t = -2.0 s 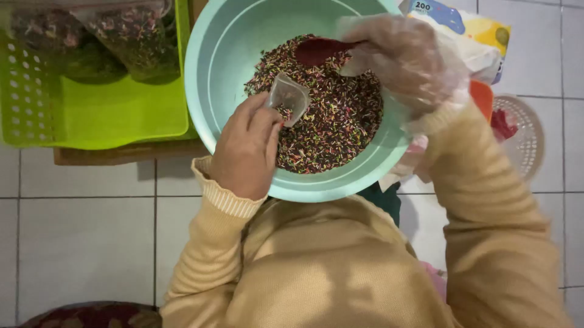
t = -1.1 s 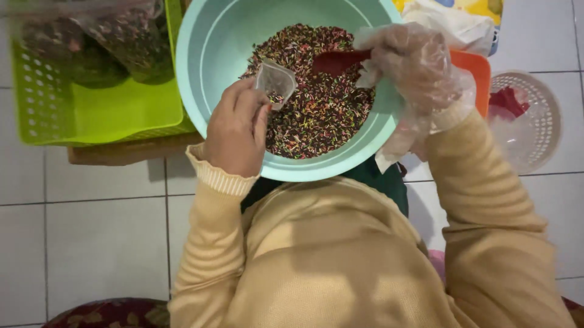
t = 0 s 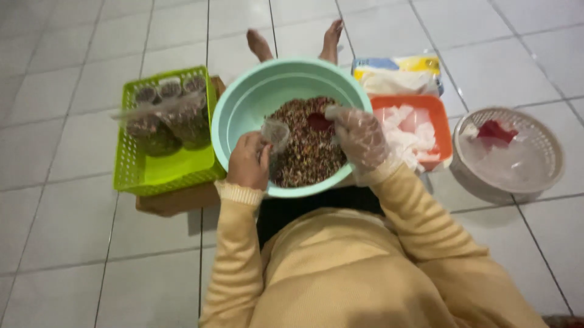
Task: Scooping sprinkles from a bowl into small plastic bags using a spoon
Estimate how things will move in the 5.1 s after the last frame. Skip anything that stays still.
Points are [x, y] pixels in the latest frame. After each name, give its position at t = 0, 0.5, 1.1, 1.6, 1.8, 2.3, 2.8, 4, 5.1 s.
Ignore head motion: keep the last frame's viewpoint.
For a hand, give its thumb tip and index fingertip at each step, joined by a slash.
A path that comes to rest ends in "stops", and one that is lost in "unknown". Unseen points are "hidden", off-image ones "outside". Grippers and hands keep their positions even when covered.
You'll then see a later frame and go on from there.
dark red plastic spoon: [321, 120] [323, 119] [315, 109] [334, 108] [331, 116] [299, 108] [318, 120] [304, 123] [298, 129]
right hand: [334, 107]/[319, 97] [343, 113]/[331, 107] [343, 105]/[332, 102] [362, 121]/[343, 108] [348, 105]/[335, 108] [326, 112]/[314, 100] [334, 110]/[320, 115] [330, 104]/[320, 96] [326, 116]/[323, 123]

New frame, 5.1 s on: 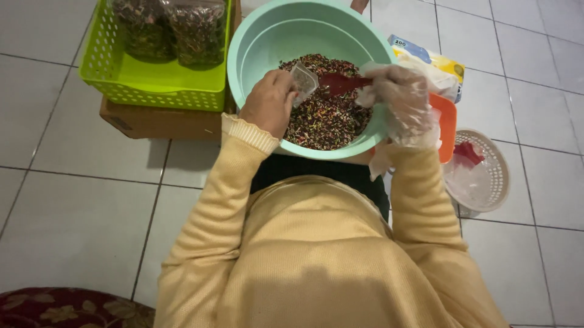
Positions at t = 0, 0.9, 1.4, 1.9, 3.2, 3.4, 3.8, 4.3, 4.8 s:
dark red plastic spoon: [343, 83] [360, 83] [352, 83] [354, 84] [337, 67] [336, 77] [340, 110] [358, 77] [358, 69]
right hand: [378, 79]/[375, 84] [378, 86]/[372, 80] [360, 93]/[358, 91] [357, 88]/[357, 83] [330, 63]/[326, 65] [348, 63]/[343, 70] [367, 95]/[355, 95] [389, 72]/[374, 74] [395, 64]/[385, 64]

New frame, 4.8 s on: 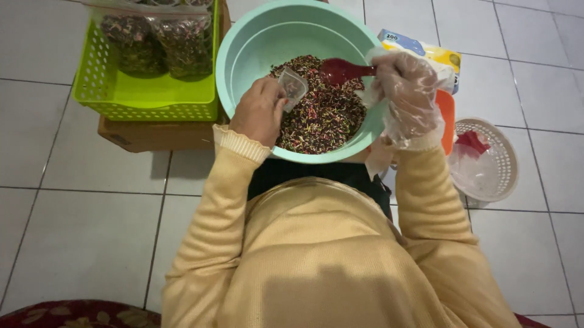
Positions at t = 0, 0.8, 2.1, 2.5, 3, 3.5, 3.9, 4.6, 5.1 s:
dark red plastic spoon: [345, 70] [344, 82] [351, 70] [355, 56] [347, 70] [346, 59] [346, 78] [345, 63] [355, 82]
right hand: [382, 63]/[372, 63] [361, 77]/[351, 73] [380, 60]/[370, 61] [379, 54]/[364, 56] [369, 61]/[358, 64] [377, 68]/[373, 52] [364, 80]/[350, 79] [374, 68]/[374, 55] [370, 90]/[368, 97]

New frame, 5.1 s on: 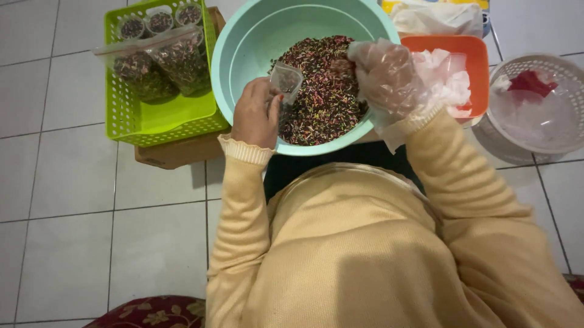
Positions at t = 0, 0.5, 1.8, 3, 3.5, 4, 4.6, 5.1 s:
dark red plastic spoon: [344, 67] [341, 65] [336, 60] [321, 47] [314, 60] [299, 46] [312, 76] [289, 64]
right hand: [363, 70]/[361, 79] [361, 50]/[346, 56] [364, 43]/[350, 48] [357, 43]/[343, 35] [350, 54]/[336, 50] [343, 38]/[327, 29] [336, 64]/[323, 64] [325, 54]/[310, 41]

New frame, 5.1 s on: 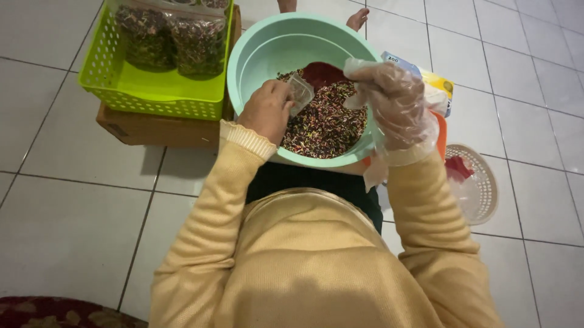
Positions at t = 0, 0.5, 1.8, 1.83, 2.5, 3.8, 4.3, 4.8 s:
dark red plastic spoon: [326, 74] [330, 87] [359, 96] [358, 94] [351, 75] [360, 70] [352, 96] [343, 72]
right hand: [361, 77]/[352, 61] [344, 87]/[335, 82] [373, 94]/[363, 86] [373, 94]/[363, 86] [363, 92]/[373, 79] [380, 91]/[375, 75] [368, 88]/[359, 89] [363, 88]/[367, 78]

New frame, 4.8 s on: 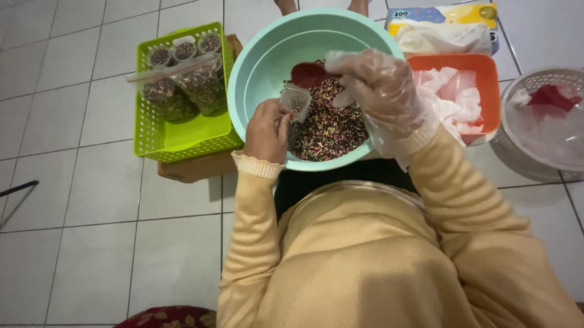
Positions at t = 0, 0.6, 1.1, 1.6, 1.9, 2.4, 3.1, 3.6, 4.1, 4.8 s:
dark red plastic spoon: [313, 73] [336, 87] [315, 74] [346, 84] [344, 88] [310, 80] [335, 89] [301, 84] [330, 92] [308, 72]
right hand: [342, 78]/[337, 70] [354, 80]/[343, 77] [349, 76]/[341, 66] [364, 82]/[350, 73] [368, 72]/[352, 76] [344, 83]/[335, 68] [358, 72]/[345, 78] [337, 86]/[330, 76] [349, 83]/[336, 88] [343, 65]/[325, 63]

